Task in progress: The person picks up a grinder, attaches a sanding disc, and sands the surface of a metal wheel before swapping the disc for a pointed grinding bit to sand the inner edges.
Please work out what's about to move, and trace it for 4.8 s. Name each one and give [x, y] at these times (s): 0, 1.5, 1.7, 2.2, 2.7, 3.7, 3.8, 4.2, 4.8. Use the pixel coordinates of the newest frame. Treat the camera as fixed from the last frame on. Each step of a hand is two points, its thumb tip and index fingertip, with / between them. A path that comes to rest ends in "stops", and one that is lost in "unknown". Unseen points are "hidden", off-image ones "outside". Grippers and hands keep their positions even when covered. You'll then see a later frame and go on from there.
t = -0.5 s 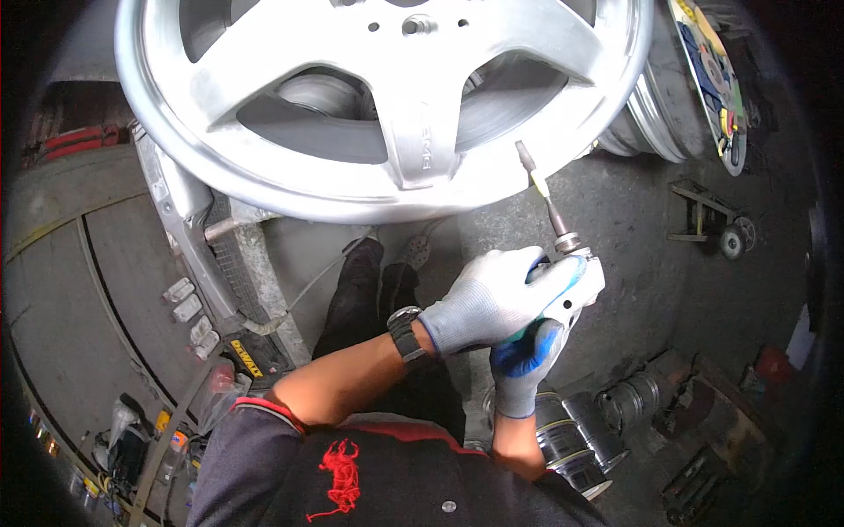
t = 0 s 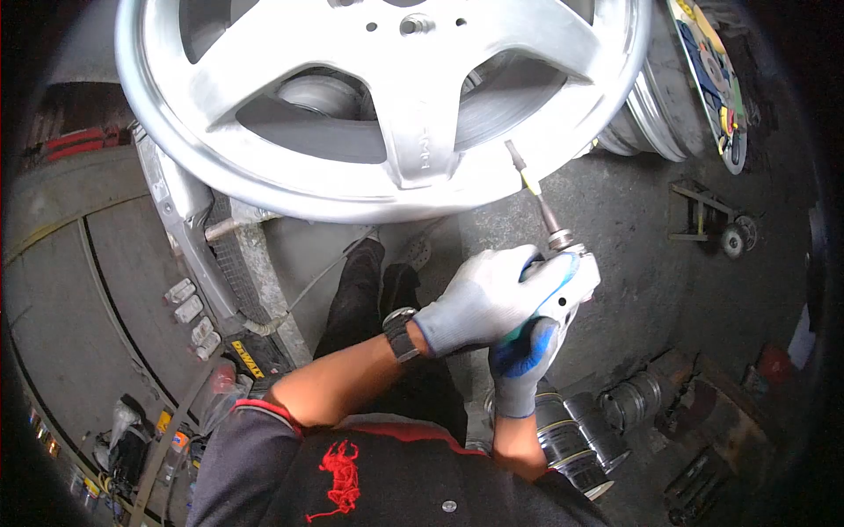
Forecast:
angle grinder with pointed bit: [562, 290] [562, 291] [556, 294] [570, 289] [570, 284] [577, 280] [570, 283] [571, 286] [554, 294]
left hand: [541, 287]/[548, 260] [541, 294]/[553, 263] [539, 297]/[545, 264] [544, 295]/[559, 260] [547, 287]/[556, 257] [554, 282]/[563, 253] [552, 285]/[560, 256] [554, 275]/[550, 263] [542, 289]/[543, 264]
right hand: [555, 325]/[562, 267] [555, 326]/[567, 271] [549, 320]/[560, 270] [563, 323]/[573, 266] [565, 321]/[583, 266] [564, 317]/[583, 264] [567, 318]/[579, 266] [563, 323]/[577, 268] [543, 325]/[559, 272]

